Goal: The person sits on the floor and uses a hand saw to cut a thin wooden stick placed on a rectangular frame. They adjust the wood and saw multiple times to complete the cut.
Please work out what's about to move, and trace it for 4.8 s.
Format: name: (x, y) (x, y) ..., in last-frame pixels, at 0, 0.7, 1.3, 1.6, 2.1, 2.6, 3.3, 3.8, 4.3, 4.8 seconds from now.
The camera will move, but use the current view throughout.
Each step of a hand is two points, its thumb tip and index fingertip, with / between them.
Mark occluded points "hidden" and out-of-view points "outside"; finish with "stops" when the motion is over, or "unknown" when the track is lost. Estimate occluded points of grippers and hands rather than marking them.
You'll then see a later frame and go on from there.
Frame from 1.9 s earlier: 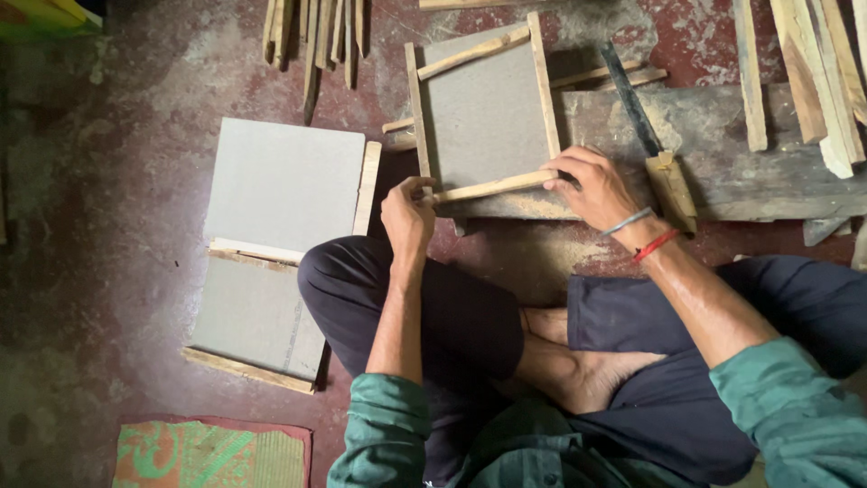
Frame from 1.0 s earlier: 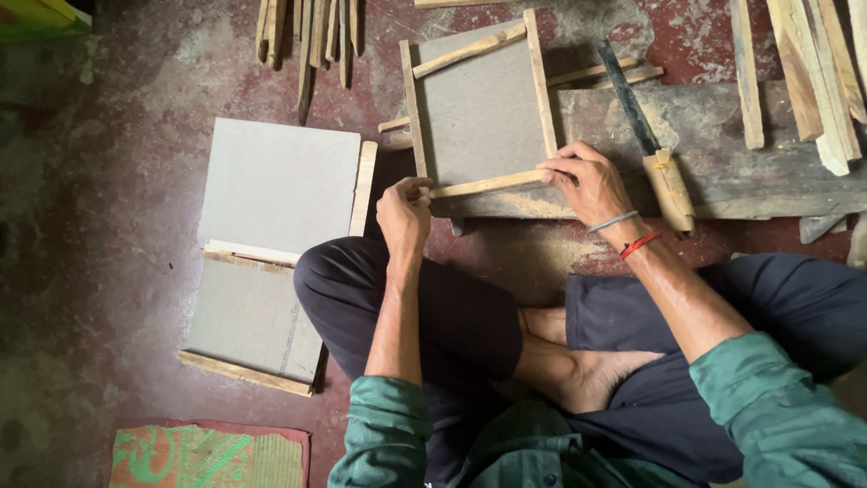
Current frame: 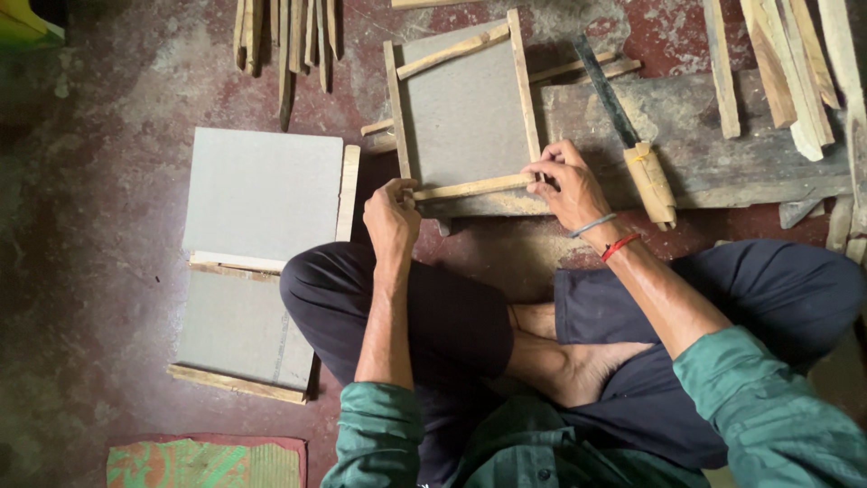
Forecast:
grey panel with wooden frame: (463, 110) (463, 110) (465, 114) (465, 125) (461, 123) (469, 122) (506, 142) (490, 135) stops
short wooden strip: (473, 187) (478, 191) (477, 189) (471, 195) (470, 193) (490, 187) (472, 211) (455, 202) (441, 204) (430, 197)
short wooden strip: (454, 52) (454, 52) (454, 52) (454, 52) (454, 52) (445, 70) (528, 84) (515, 68) (540, 66) (544, 73)
left hand: (405, 196)/(412, 183) (413, 205)/(420, 188) (416, 203)/(421, 186) (424, 199)/(420, 195) (419, 195)/(412, 193) (433, 194)/(446, 200) (417, 179)/(405, 174) (406, 159)/(403, 152) (398, 149)/(403, 140) (396, 137)/(399, 125)
right hand: (528, 190)/(526, 174) (527, 189)/(524, 169) (522, 194)/(524, 179) (512, 180)/(524, 174) (522, 187)/(547, 159) (529, 173)/(534, 171) (516, 229)/(518, 226) (548, 117)/(563, 86) (549, 103)/(564, 105) (558, 112)/(572, 115)

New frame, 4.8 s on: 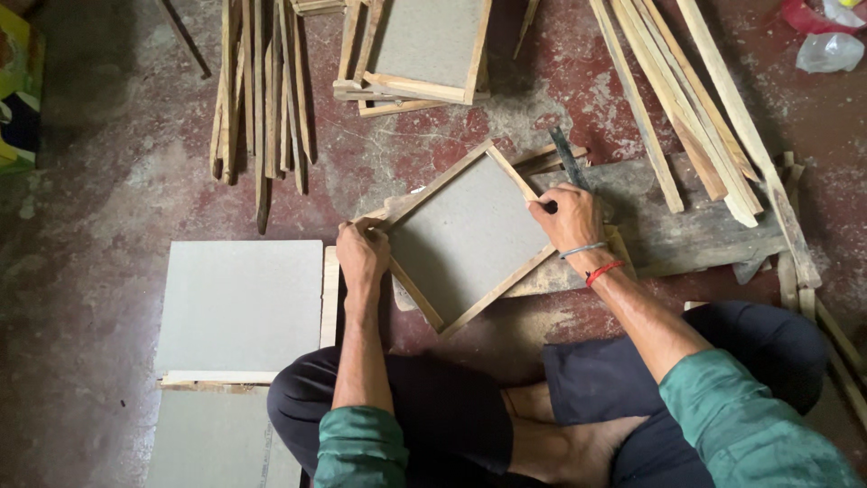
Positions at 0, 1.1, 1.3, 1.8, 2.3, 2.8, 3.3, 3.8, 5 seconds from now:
grey panel with wooden frame: (470, 236) (455, 229) (460, 229) (461, 234) (413, 89) (396, 85) (416, 35) stops
short wooden strip: (415, 293) (396, 278) (402, 275) (397, 278) (370, 160) (382, 132) (404, 88) stops
short wooden strip: (515, 178) (515, 188) (523, 188) (521, 195) (450, 13) (406, 27) outside stops
grey panel with two wooden rails: (217, 441) (217, 441) (217, 441) (217, 441) (217, 441) (217, 441) (217, 441) (196, 471) (221, 472)
hand saw with wooden handle: (573, 169) (573, 169) (573, 169) (597, 230) (578, 219) (573, 236) (585, 216) (558, 218) hidden
left hand: (376, 231)/(378, 220) (421, 307)/(412, 303) (422, 309)/(421, 306) (429, 317)/(427, 313) (422, 185)/(417, 183) (428, 127)/(422, 130) (392, 249)/(385, 229) (274, 426)/(243, 405) outside
right hand: (528, 202)/(541, 204) (550, 231)/(564, 220) (557, 231)/(562, 229) (592, 247)/(599, 231) (575, 269)/(603, 233) (565, 270)/(584, 239) (566, 269)/(593, 239) (565, 263)/(589, 235) (256, 401)/(253, 368)

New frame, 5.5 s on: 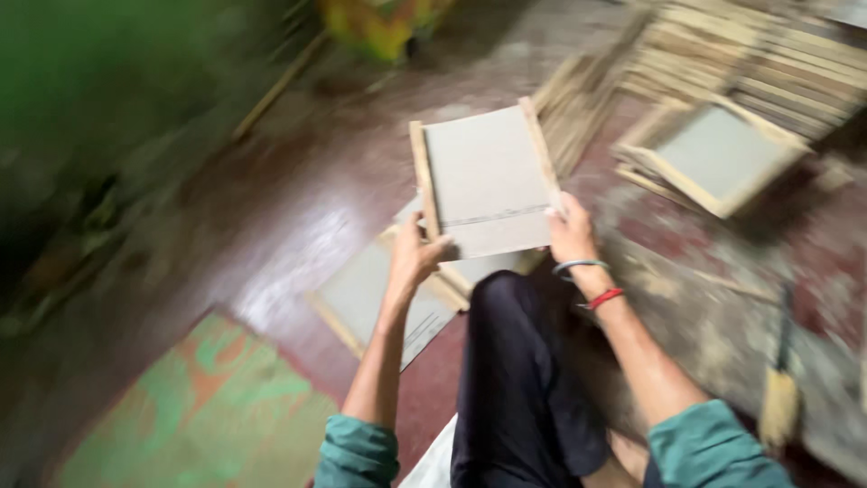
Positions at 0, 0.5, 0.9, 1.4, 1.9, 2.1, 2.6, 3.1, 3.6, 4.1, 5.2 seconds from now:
grey panel with two wooden rails: (488, 183) (714, 277) (730, 297) (774, 280) (772, 280) (776, 292) (765, 276) (762, 276) (754, 278) (750, 278) (741, 274)
left hand: (449, 236)/(426, 210) (610, 269)/(615, 256) (622, 227)/(621, 226) (684, 303)/(701, 287) (671, 321)/(674, 313) (650, 316)/(669, 312) (637, 300)/(650, 295) (639, 297)/(646, 297) (638, 302)/(650, 297) stops
right hand: (555, 209)/(553, 197) (677, 336)/(708, 331) (660, 364)/(669, 362) (859, 371)/outside (865, 365)/outside outside outside outside outside outside outside

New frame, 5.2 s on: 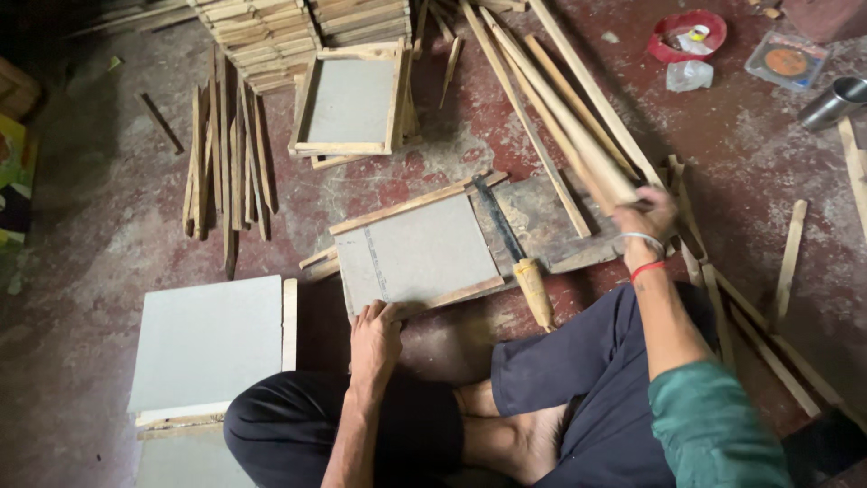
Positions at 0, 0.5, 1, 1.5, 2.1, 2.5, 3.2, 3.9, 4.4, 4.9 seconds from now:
grey panel with two wooden rails: (416, 256) (411, 254) (382, 297) (382, 297) (399, 263) (413, 274) (413, 273) (399, 278) (370, 261) (420, 233)
long straight pale wooden stick: (562, 111) (682, 206) (466, 177) (441, 162) (555, 109) (566, 266) (572, 276) (584, 297) (569, 211) (544, 195)
thin cream wooden stick: (569, 115) (543, 98) (501, 161) stops
left hand: (395, 325)/(403, 309) (398, 324)/(405, 308) (435, 206)/(409, 169) (294, 264)/(308, 257) (454, 300)/(448, 269) (403, 329)/(415, 312) (352, 272)/(349, 269) (406, 327)/(413, 315) (358, 306)/(334, 296) (379, 265)/(365, 245)
right hand: (623, 213)/(643, 193) (749, 241)/(773, 228) (376, 195)/(372, 182) (535, 129)/(494, 147) outside (501, 211)/(506, 218) (533, 263)/(537, 256) (556, 283)/(560, 273) (562, 224)/(556, 216) (524, 229)/(521, 222)

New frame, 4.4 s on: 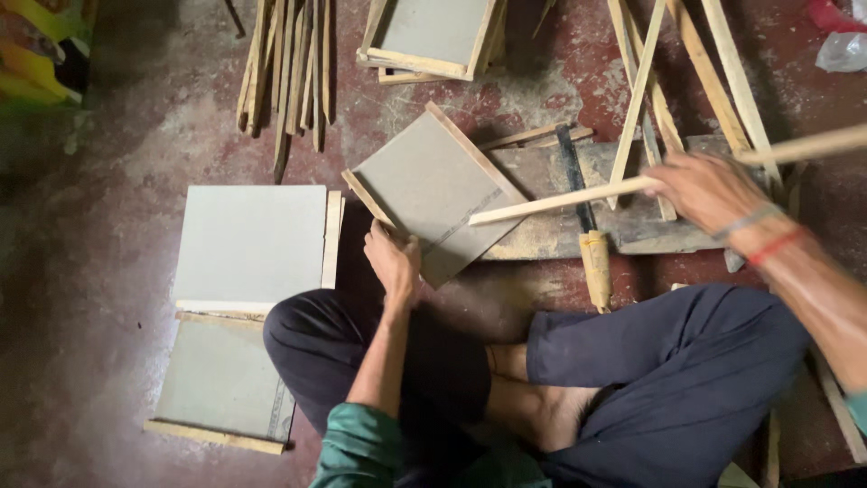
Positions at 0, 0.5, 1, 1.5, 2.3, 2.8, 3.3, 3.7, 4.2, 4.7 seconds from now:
grey panel with two wooden rails: (433, 192) (491, 173) (476, 170) stops
hand saw with wooden handle: (587, 221) (587, 221) (587, 221) (587, 221) (587, 221) (587, 221) (587, 221) (587, 221) (587, 221) (694, 194)
long straight pale wooden stick: (684, 176) (660, 155) (648, 168) (655, 173) (643, 48) (647, 110) (650, 154) (657, 169) (667, 177) (656, 185)
slim tan wooden stick: (641, 108) (641, 108) (641, 108) (641, 108) (641, 108) (641, 108) (641, 108) (641, 108) (641, 108) (693, 113)
wide brown wooden stick: (657, 88) (657, 88) (657, 88) (657, 88) (657, 88) (657, 88) (657, 88) (657, 88) (657, 88) (712, 112)
left hand: (411, 237)/(388, 222) (440, 199)/(428, 174) (426, 200)/(410, 182) (422, 215)/(403, 189) (539, 197)/(505, 133) (475, 237)/(468, 203) (430, 241)/(431, 221) (435, 236)/(441, 220) (433, 248)/(450, 231) (434, 249)/(445, 235)
right hand: (658, 192)/(651, 181) (609, 189)/(607, 181) (594, 198)/(590, 187) (599, 211)/(596, 191) (545, 51)/(549, 53) (714, 42)/(723, 54) (676, 130)/(692, 145) (659, 149)/(662, 160) (635, 189)/(652, 191) (668, 227)/(692, 215)

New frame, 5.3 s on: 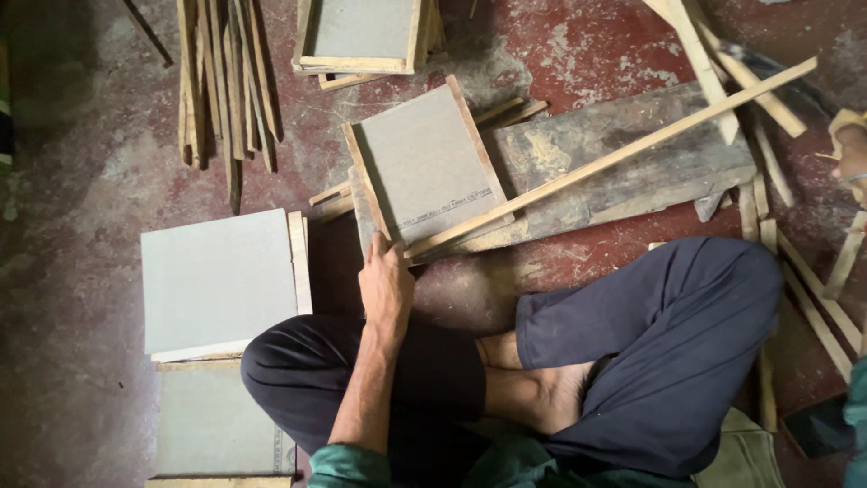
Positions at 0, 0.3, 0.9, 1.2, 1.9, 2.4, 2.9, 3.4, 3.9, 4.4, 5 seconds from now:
hand saw with wooden handle: (826, 108) (863, 153) (710, 152) (491, 199) (479, 231) (469, 195) (475, 204) (481, 204) (477, 191) (474, 189) (474, 200)
long straight pale wooden stick: (614, 157) (608, 168) (611, 170) (601, 175) (607, 208) (599, 171) (602, 181) (600, 180) (601, 170) (605, 165) (594, 181)
thin cream wooden stick: (700, 65) (755, 65) (784, 53) hidden hidden hidden hidden hidden hidden hidden hidden
orange-tan wooden stick: (752, 84) (762, 69) (757, 43) hidden hidden hidden hidden hidden hidden hidden hidden
left hand: (397, 265)/(404, 247) (397, 265)/(404, 249) (393, 263)/(402, 248) (396, 263)/(402, 247) (389, 266)/(404, 245) (395, 245)/(400, 235) (399, 248)/(405, 235) (403, 246)/(407, 235) (394, 248)/(403, 230) (403, 244)/(405, 223) (389, 231)/(383, 211)
right hand: (808, 171)/(828, 174) (828, 197)/(853, 201) (682, 176)/(707, 153) (526, 219)/(526, 189) (514, 242)/(499, 215) (525, 215)/(501, 196) (513, 220)/(499, 196) (516, 211)/(498, 189) (505, 214)/(508, 182) (503, 213)/(516, 166) (498, 217)/(502, 184)

